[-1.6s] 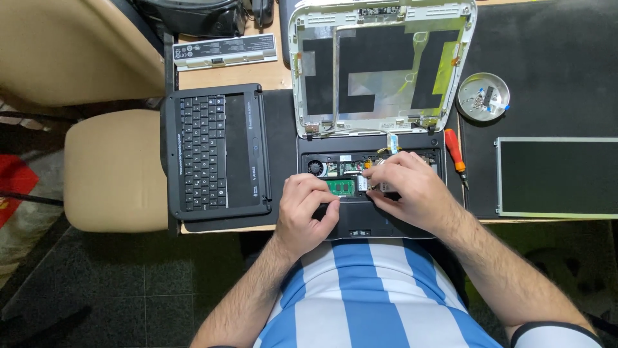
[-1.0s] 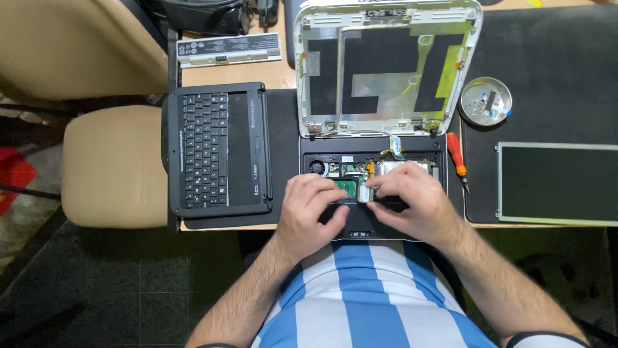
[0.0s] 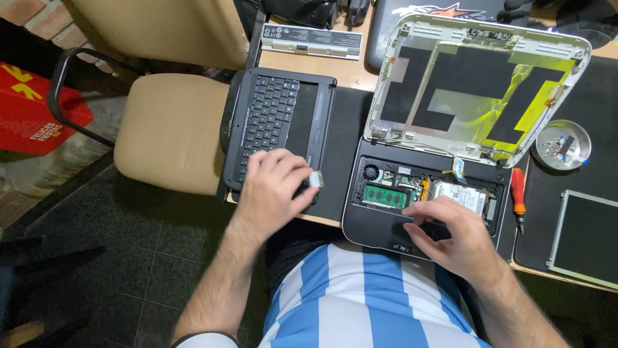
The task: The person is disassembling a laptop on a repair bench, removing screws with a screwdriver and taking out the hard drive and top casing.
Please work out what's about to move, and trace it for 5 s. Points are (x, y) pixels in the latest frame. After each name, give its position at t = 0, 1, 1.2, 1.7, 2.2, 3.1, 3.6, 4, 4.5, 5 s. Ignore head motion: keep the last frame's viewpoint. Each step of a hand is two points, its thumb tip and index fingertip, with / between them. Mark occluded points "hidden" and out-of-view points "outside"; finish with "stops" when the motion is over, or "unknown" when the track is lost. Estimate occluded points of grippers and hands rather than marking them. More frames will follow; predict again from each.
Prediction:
red and orange screwdriver: (519, 198) (519, 198) (519, 198) (519, 198) (518, 194) (523, 222) (526, 223) (536, 227) (547, 234) (558, 245)
left hand: (315, 184)/(311, 173) (306, 183)/(307, 168) (306, 182)/(308, 167) (384, 221)/(379, 212) (369, 212)/(366, 212) (366, 200)/(361, 192) (359, 184)/(350, 178) (349, 194)/(347, 187) (348, 218)/(346, 212) (353, 227)/(349, 197)
right hand: (409, 225)/(410, 205) (407, 228)/(406, 210) (408, 227)/(404, 211) (500, 214)/(477, 225) (507, 210)/(519, 200) (491, 222)/(498, 220) (490, 223)/(497, 218) (496, 227)/(501, 218) (507, 224)/(498, 234) (511, 232)/(520, 251)

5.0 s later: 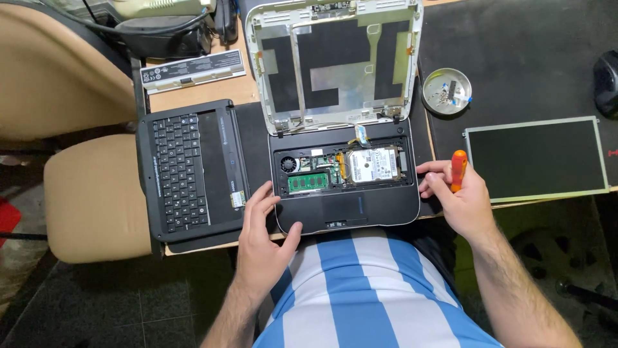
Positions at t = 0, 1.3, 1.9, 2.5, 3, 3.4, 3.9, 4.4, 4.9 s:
red and orange screwdriver: (458, 172) (454, 173) (363, 162) (346, 164) (346, 164) hidden hidden hidden hidden
left hand: (296, 226)/(280, 200) (320, 217)/(302, 196) (344, 196)/(332, 171) (345, 198)/(335, 168) (344, 196)/(331, 169) (344, 198)/(331, 168) (345, 199)/(334, 168) stops
right hand: (431, 174)/(443, 188) (451, 163)/(443, 183) (370, 172)/(372, 167) (354, 165)/(353, 161) (353, 165)/(353, 160) (355, 165)/(353, 161) (354, 161)/(355, 157) (353, 152)/(353, 153) (352, 153)/(352, 152)

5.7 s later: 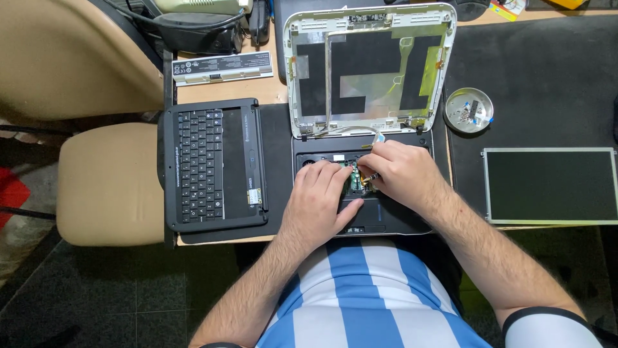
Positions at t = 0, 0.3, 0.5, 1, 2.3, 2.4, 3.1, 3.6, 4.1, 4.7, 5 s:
red and orange screwdriver: (371, 178) (370, 175) (373, 176) (399, 178) (398, 160) (396, 161) (395, 164) (391, 167) (387, 170) stops
left hand: (358, 200)/(351, 169) (358, 199)/(351, 169) (357, 200)/(351, 169) (356, 199)/(349, 173) (358, 202)/(354, 188) stops
right hand: (368, 171)/(370, 165) (364, 166)/(370, 163) (368, 167)/(372, 163) (390, 194)/(394, 175) (378, 169)/(385, 157) (374, 174)/(383, 156) (377, 173)/(385, 162) (371, 174)/(375, 161) (370, 178)/(373, 166) stops

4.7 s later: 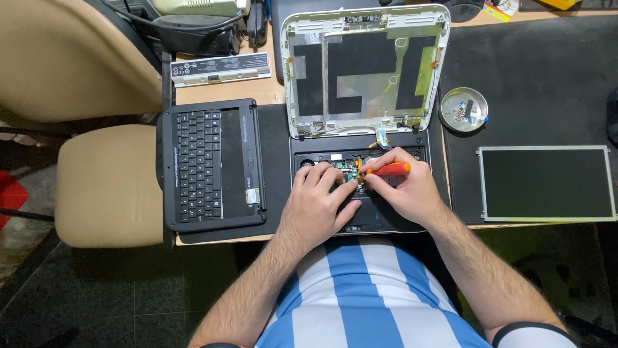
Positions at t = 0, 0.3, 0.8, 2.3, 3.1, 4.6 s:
red and orange screwdriver: (385, 170) (384, 171) (387, 170) (388, 168) (396, 179) (393, 179)
right hand: (367, 179)/(371, 166) (365, 180)/(369, 167) (368, 178)/(372, 165) (369, 181)/(382, 162) (383, 181)/(392, 176) (381, 178)/(390, 176)

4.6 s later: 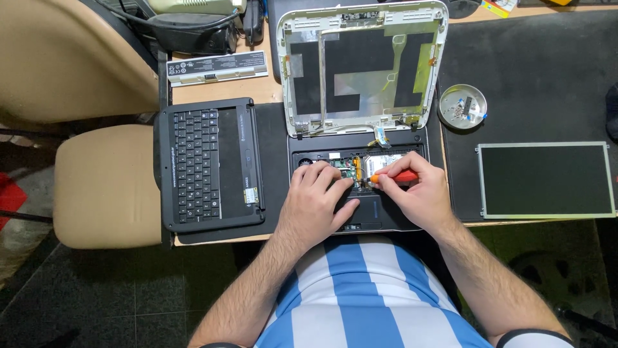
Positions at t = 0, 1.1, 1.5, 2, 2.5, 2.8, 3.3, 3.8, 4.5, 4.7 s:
red and orange screwdriver: (392, 178) (392, 176) (390, 176) (398, 177) (463, 173) (450, 172) hidden hidden hidden hidden
left hand: (354, 200)/(349, 184) (352, 198)/(346, 185) (354, 199)/(350, 185) (353, 198)/(350, 183) (316, 213)/(310, 219) (315, 211)/(308, 217) (316, 209)/(311, 215) (343, 224)/(316, 172) (356, 233)/(334, 165) (355, 233)/(336, 167)
right hand: (380, 176)/(389, 174) (380, 175)/(391, 174) (380, 176)/(389, 177) (387, 172)/(403, 176) (462, 172)/(468, 183) (449, 170)/(453, 173) (406, 179)/(424, 177) (420, 168)/(425, 176) stops

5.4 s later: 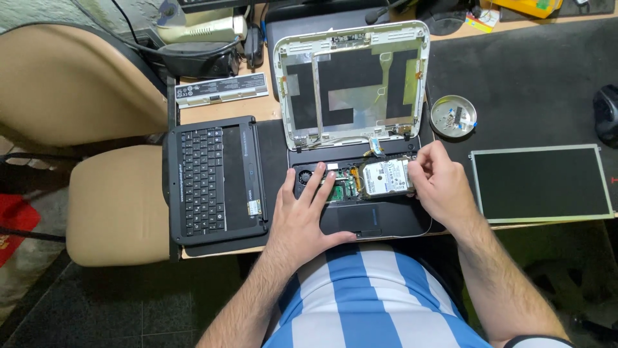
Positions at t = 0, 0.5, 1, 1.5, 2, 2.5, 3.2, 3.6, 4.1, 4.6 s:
laptop hard drive with white label: (387, 177) (395, 175) (408, 192) (359, 219) (319, 213) (224, 194) (230, 201) (229, 202) (229, 196) (229, 186)
left hand: (355, 238)/(333, 175) (354, 234)/(332, 174) (353, 229)/(322, 172) (366, 244)/(346, 195) (337, 230)/(311, 191) (244, 200)/(204, 179) (250, 218)/(216, 195) (244, 225)/(229, 208) (266, 218)/(260, 203) (261, 212)/(258, 202)
right hand: (414, 162)/(420, 168) (413, 165)/(416, 147) (431, 180)/(434, 156) (369, 207)/(364, 188) (361, 218)/(358, 181) (366, 213)/(366, 185) (365, 213)/(362, 194) (366, 212)/(363, 197) (364, 213)/(360, 201) (364, 213)/(359, 205)

